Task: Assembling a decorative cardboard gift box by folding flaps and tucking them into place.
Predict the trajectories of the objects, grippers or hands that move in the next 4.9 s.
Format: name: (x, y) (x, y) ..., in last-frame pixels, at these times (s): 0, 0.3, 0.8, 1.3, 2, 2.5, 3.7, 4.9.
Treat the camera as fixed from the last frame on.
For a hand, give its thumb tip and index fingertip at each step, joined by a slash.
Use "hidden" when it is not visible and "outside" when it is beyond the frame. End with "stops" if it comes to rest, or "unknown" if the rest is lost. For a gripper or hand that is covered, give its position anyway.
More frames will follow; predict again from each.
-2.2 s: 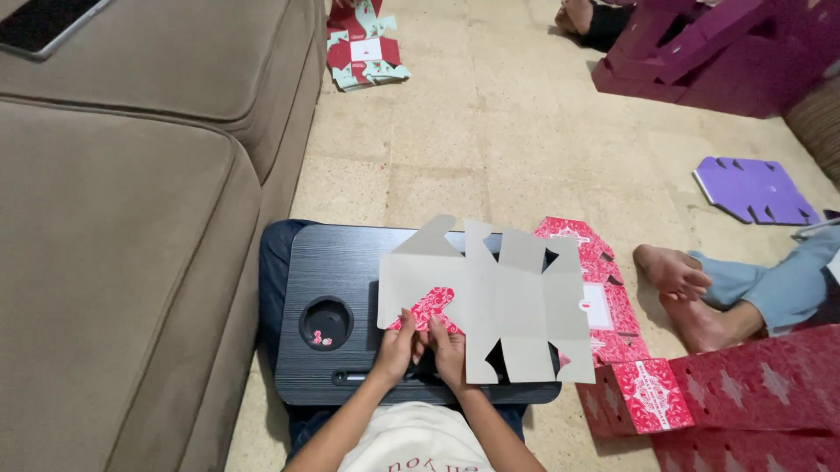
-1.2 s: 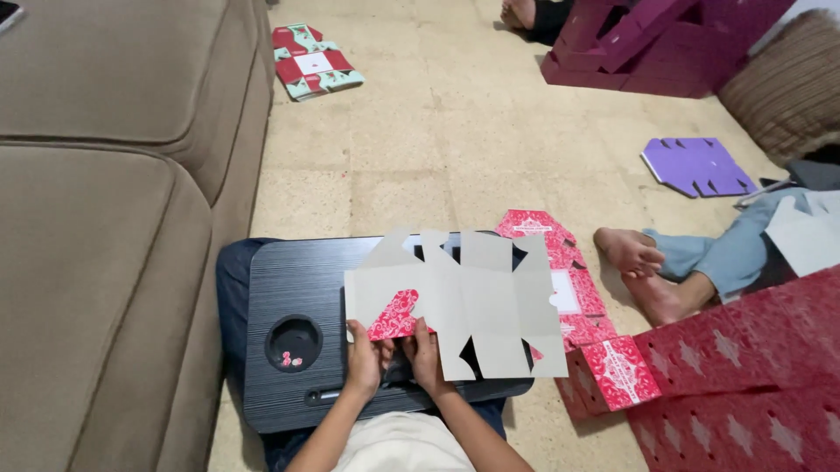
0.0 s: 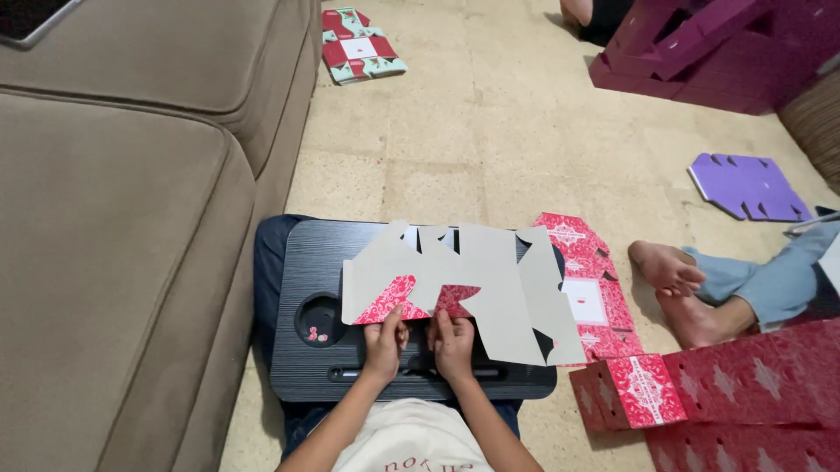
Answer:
red patterned cardboard box blank: (459, 285) (454, 283) (444, 285) (439, 284) (434, 287) (426, 285) (432, 284) (416, 279)
left hand: (400, 306)/(402, 330) (418, 314)/(420, 330) (424, 322)/(423, 340) (421, 314)/(419, 335) (414, 313)/(419, 334) (412, 308)/(414, 340) (436, 326)/(441, 328) (426, 309)/(425, 337)

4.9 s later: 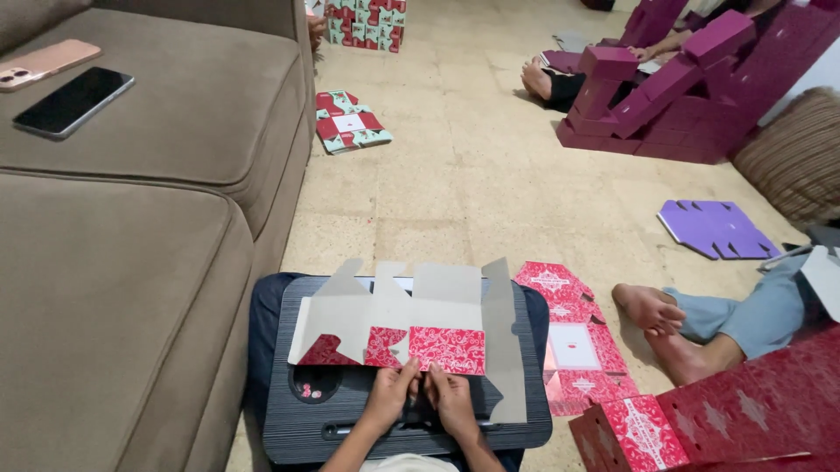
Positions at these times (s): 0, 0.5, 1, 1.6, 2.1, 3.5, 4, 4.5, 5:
red patterned cardboard box blank: (407, 330) (400, 330) (400, 327) (388, 328) (385, 322) (383, 329) (389, 328) stops
left hand: (418, 360)/(418, 389) (424, 359)/(425, 389) (418, 356)/(419, 385) (415, 354)/(418, 382) (428, 355)/(425, 377) (458, 372)/(453, 399) (466, 374)/(464, 399) (460, 376)/(460, 396) (470, 371)/(469, 393)
right hand: (433, 363)/(431, 393) (440, 361)/(432, 389) (447, 360)/(434, 385) (450, 361)/(435, 388) (466, 382)/(463, 388) (480, 380)/(475, 398) (485, 377)/(477, 394) (482, 382)/(475, 399) (487, 380)/(484, 402)

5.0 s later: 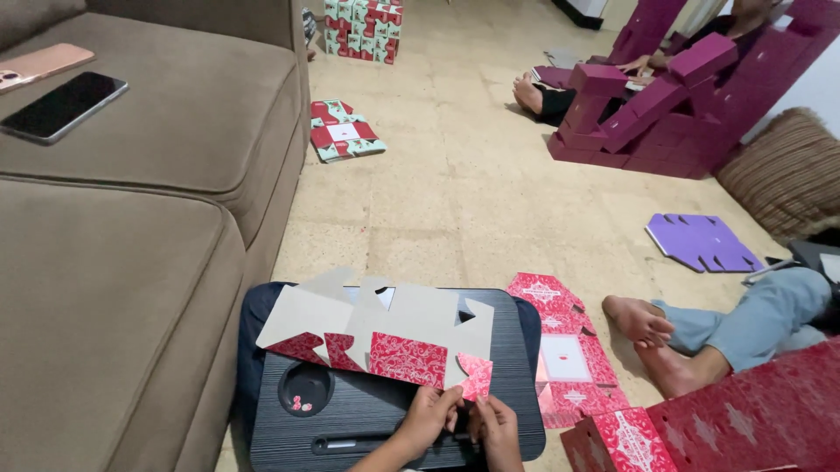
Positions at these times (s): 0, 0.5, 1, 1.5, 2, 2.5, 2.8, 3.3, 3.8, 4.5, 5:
left hand: (462, 388)/(460, 410) (445, 392)/(454, 414) (454, 351)/(451, 338) (449, 356)/(459, 342) (447, 358)/(453, 358) (444, 356)/(458, 359) (445, 355)/(462, 360) (446, 356)/(463, 356) (447, 358)/(463, 355) (424, 346)/(451, 298) (429, 335)/(435, 316)
right hand: (479, 397)/(476, 420) (503, 394)/(498, 411) (496, 334)/(501, 312) (493, 359)/(480, 352) (464, 339)/(461, 339) (462, 342)/(460, 343) (466, 346)/(464, 344) (478, 349)/(477, 349) (489, 353)/(489, 353) (488, 366)/(490, 350) (474, 371)/(482, 340)

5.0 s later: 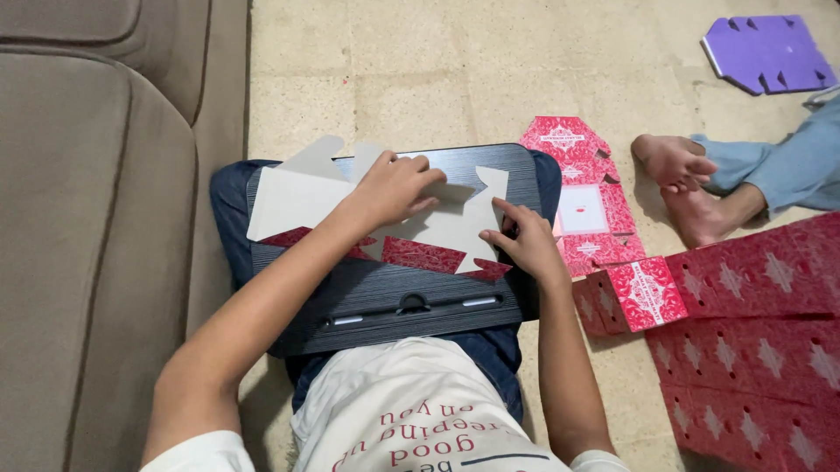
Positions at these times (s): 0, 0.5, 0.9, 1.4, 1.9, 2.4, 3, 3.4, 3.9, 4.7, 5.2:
red patterned cardboard box blank: (378, 215) (375, 216) (377, 215) (378, 215) (377, 213) (378, 214) (378, 212) (376, 216) (379, 216) (394, 204) (400, 206)
left hand: (432, 202)/(438, 180) (395, 222)/(390, 209) (395, 221)/(376, 204) (396, 223)/(378, 206) (394, 221)/(377, 205) (395, 220)/(376, 205) (398, 219)/(375, 206) (379, 218)/(369, 214) (365, 207)/(386, 137) (375, 201)/(367, 188) (367, 218)/(358, 198)
right hand: (485, 236)/(494, 202) (479, 210)/(481, 191) (402, 198)/(400, 199) (404, 195)/(405, 198) (427, 199)/(425, 200) (447, 198)/(451, 193) (471, 200)/(469, 202) (481, 231)/(470, 225) (475, 237)/(459, 205) (467, 213)/(455, 197) (382, 183)/(375, 186)

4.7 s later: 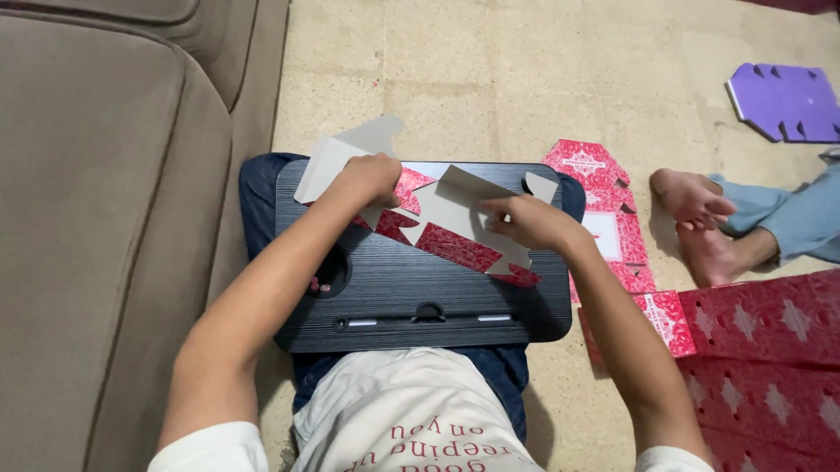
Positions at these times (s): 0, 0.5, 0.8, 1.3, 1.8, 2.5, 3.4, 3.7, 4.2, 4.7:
red patterned cardboard box blank: (417, 210) (423, 212) (421, 214) (423, 212) (421, 213) (423, 215) (450, 224) (453, 228) (465, 228) (466, 229)
left hand: (398, 205)/(391, 191) (389, 220)/(381, 200) (395, 226)/(375, 212) (390, 229)/(378, 205) (399, 228)/(370, 223) (390, 175)/(371, 217) (392, 180)/(383, 180) (393, 203)/(365, 190) (380, 195)/(367, 191) (370, 196)/(370, 199)
right hand: (491, 226)/(480, 210) (409, 188)/(401, 189) (401, 185)/(396, 190) (412, 169)/(411, 167) (426, 180)/(422, 175) (448, 225)/(422, 199) (475, 241)/(450, 215) (477, 239)/(460, 222) (387, 191)/(383, 182) (391, 174)/(382, 169)

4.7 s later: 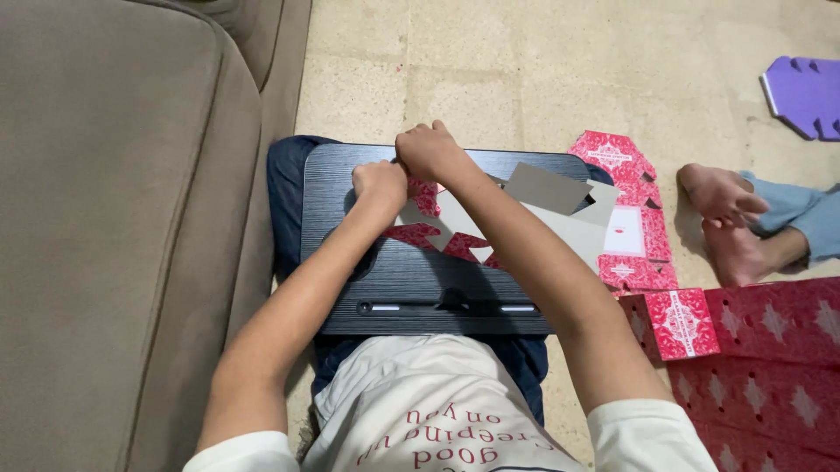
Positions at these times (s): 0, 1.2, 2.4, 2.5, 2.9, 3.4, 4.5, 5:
red patterned cardboard box blank: (488, 220) (484, 221) (484, 217) (490, 222) (467, 222) (454, 209) (449, 217) (454, 211)
left hand: (393, 184)/(391, 187) (413, 183)/(393, 189) (380, 203)/(364, 198) (378, 205)/(366, 197) (383, 269)/(370, 240) (462, 305)/(459, 291) (465, 290)/(463, 316) (463, 280)/(460, 309)
right hand: (414, 162)/(405, 157) (440, 183)/(438, 173) (479, 320)/(486, 331) (463, 315)/(468, 326) (447, 289)/(442, 281) (474, 290)/(487, 239) (487, 288)/(483, 317) (481, 282)/(480, 311)

